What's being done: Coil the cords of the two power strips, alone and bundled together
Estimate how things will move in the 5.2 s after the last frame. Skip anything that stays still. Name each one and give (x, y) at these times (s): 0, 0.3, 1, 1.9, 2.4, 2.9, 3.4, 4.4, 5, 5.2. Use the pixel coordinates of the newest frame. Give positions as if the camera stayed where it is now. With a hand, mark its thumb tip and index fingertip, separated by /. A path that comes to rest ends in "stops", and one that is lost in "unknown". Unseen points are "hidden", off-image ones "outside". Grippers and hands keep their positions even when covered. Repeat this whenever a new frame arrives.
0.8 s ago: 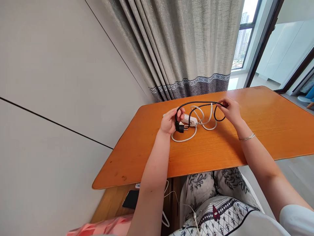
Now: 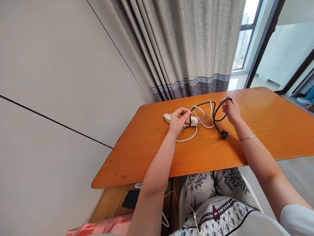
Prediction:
yellowish power strip with black cord: (168, 119) (171, 120) (171, 120) (173, 125) (174, 128) (178, 136) (184, 141) (184, 139) (192, 133) (193, 124)
left hand: (191, 111)/(190, 114) (196, 112)/(194, 116) (193, 111)/(190, 114) (125, 78)/(141, 88) (120, 79)/(141, 91) (125, 77)/(149, 91) (161, 81)/(176, 92) (157, 78)/(172, 87) (215, 117)/(209, 120) (196, 93)/(195, 105)
right hand: (224, 95)/(222, 104) (216, 103)/(216, 114) (207, 108)/(208, 111) (210, 114)/(209, 117) (198, 119)/(201, 119) (204, 89)/(199, 95) (237, 72)/(223, 60) (191, 102)/(189, 78) (233, 69)/(221, 76) (233, 70)/(224, 74)

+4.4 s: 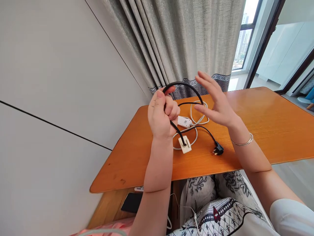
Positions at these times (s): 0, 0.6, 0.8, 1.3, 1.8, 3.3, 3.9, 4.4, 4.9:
yellowish power strip with black cord: (185, 144) (193, 137) (194, 127) (184, 121) (189, 128) (194, 140) (197, 141) (196, 136) (190, 129)
left hand: (156, 81)/(172, 90) (216, 120)/(210, 123) (197, 95)/(195, 108) (150, 78)/(159, 93) (185, 90)/(188, 101) (192, 95)/(194, 107) (193, 93)/(191, 111) (169, 82)/(178, 107) (158, 83)/(166, 107)
right hand: (192, 105)/(189, 80) (235, 70)/(222, 77) (234, 71)/(225, 76) (201, 95)/(196, 85) (189, 118)/(184, 117) (198, 97)/(195, 102) (201, 94)/(205, 106) (200, 94)/(195, 105) (203, 119)/(200, 118)

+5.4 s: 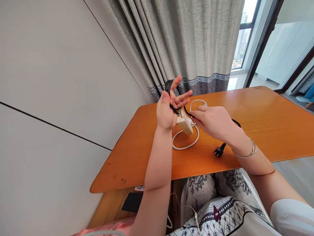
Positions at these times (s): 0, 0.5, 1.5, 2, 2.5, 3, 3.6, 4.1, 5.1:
yellowish power strip with black cord: (185, 123) (196, 131) (195, 138) (198, 141) (200, 138) (181, 123) (178, 123) (198, 141) (189, 128)
left hand: (164, 84)/(176, 101) (191, 94)/(193, 106) (194, 91)/(195, 108) (193, 95)/(192, 106) (175, 86)/(181, 103) (144, 85)/(160, 96) (160, 85)/(170, 91) (197, 96)/(199, 112) (129, 81)/(147, 99)
right hand: (193, 118)/(195, 120) (194, 114)/(193, 113) (202, 100)/(196, 99) (204, 100)/(201, 99) (200, 91)/(190, 96) (199, 119)/(196, 114) (194, 108)/(185, 113) (195, 114)/(190, 81) (188, 115)/(179, 101)

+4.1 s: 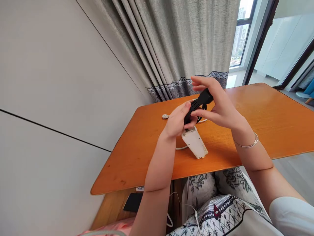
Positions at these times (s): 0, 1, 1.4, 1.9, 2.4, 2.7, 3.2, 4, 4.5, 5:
yellowish power strip with black cord: (195, 142) (188, 128) (185, 139) (189, 93) (194, 95) (194, 99) (196, 102) (215, 88) (222, 86) (237, 98)
left hand: (192, 96)/(195, 112) (122, 82)/(142, 100) (137, 87)/(148, 98) (168, 84)/(175, 102) (176, 88)/(188, 90) (180, 91)/(189, 93) (180, 92)/(189, 96) (201, 103)/(200, 99) (200, 103)/(199, 99) (194, 102)/(194, 100)
right hand: (191, 114)/(185, 81) (186, 115)/(176, 101) (183, 124)/(174, 124) (187, 101)/(185, 93) (190, 98)/(190, 94) (190, 100)/(191, 92) (191, 99)/(191, 95) (216, 79)/(216, 80) (220, 81)/(223, 81) (236, 94)/(239, 95)

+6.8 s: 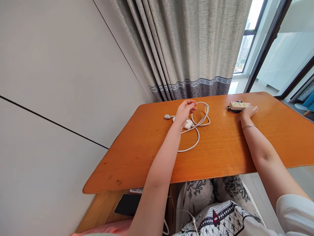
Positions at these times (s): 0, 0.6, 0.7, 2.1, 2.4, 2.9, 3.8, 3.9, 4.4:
yellowish power strip with black cord: (239, 106) (248, 106) stops
white power strip with blue sockets and white cord: (187, 123) (180, 120) (179, 120) hidden (188, 128) (193, 116) (205, 124) (204, 124) (197, 119)
left hand: (194, 104)/(194, 103) (197, 128)/(196, 125) (197, 128)/(197, 126) (87, 65)/(129, 79) (137, 79)/(160, 95) (145, 79)/(156, 89) (199, 102)/(199, 100) (195, 100)/(196, 98) (183, 92)/(184, 94)
right hand: (251, 105)/(254, 102) (204, 113)/(198, 112) (206, 114)/(199, 114) (217, 110)/(221, 111) (201, 114)/(193, 105) (204, 112)/(203, 113) (191, 130)/(189, 112) (193, 129)/(189, 109) (203, 112)/(198, 113)

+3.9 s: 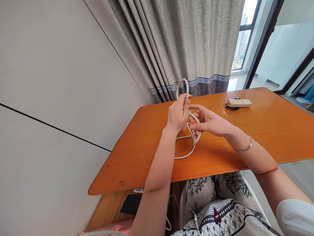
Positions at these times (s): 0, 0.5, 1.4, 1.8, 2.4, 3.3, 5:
white power strip with blue sockets and white cord: (186, 123) (175, 119) (194, 143) (193, 147) (189, 138) (178, 121) (158, 137)
left hand: (190, 99)/(191, 98) (178, 92)/(179, 94) (199, 100)/(200, 111) (175, 92)/(179, 109) (146, 91)/(159, 110) (138, 91)/(156, 99) unknown
right hand: (188, 128)/(185, 108) (198, 111)/(194, 112) (207, 93)/(201, 99) (206, 95)/(195, 98) (191, 111)/(189, 120) (197, 114)/(195, 110) (197, 123)/(196, 118)

